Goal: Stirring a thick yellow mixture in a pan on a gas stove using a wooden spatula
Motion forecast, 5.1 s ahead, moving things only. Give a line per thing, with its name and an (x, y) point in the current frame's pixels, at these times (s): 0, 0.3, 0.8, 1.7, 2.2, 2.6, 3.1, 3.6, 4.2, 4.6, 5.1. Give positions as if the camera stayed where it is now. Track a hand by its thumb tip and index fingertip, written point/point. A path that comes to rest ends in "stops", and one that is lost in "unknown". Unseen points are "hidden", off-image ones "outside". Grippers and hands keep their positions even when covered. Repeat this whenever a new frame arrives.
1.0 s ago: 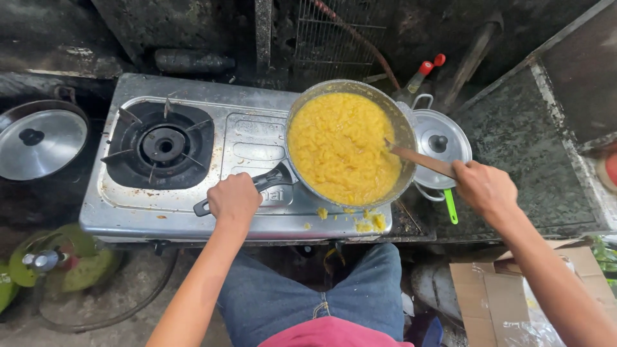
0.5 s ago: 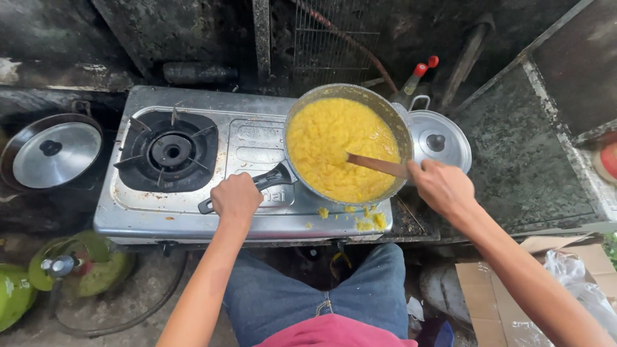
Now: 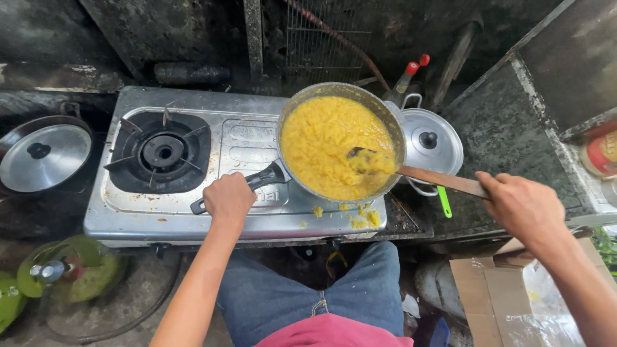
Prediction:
wooden spatula: (429, 176) (430, 162) (378, 139) (440, 166) (405, 151) (381, 165) (439, 150) (389, 185) (389, 159) (421, 158) (432, 144)
right hand: (482, 196)/(480, 173) (481, 182)/(475, 186) (410, 140)/(407, 138) (505, 172)/(503, 172) (432, 152)/(442, 154) (419, 170)/(411, 159) (501, 144)/(496, 137) (426, 191)/(417, 183) (422, 176)/(420, 176) (463, 179)/(467, 180) (469, 138)/(463, 125)

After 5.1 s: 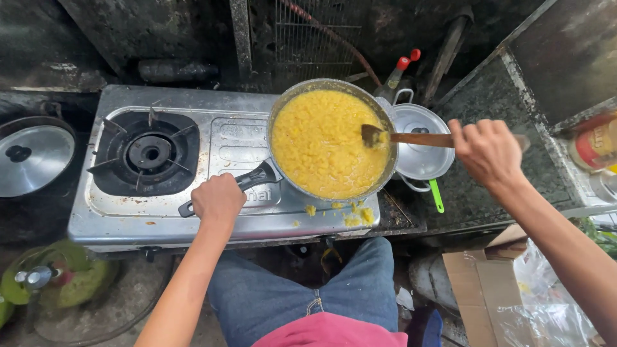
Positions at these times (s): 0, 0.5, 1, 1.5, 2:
wooden spatula: (426, 140) (385, 171) (377, 146) (394, 180) (406, 193)
right hand: (462, 133)/(457, 120) (421, 184)/(409, 169) (404, 157)/(403, 156) (428, 211)/(427, 191) (435, 233)/(442, 196)

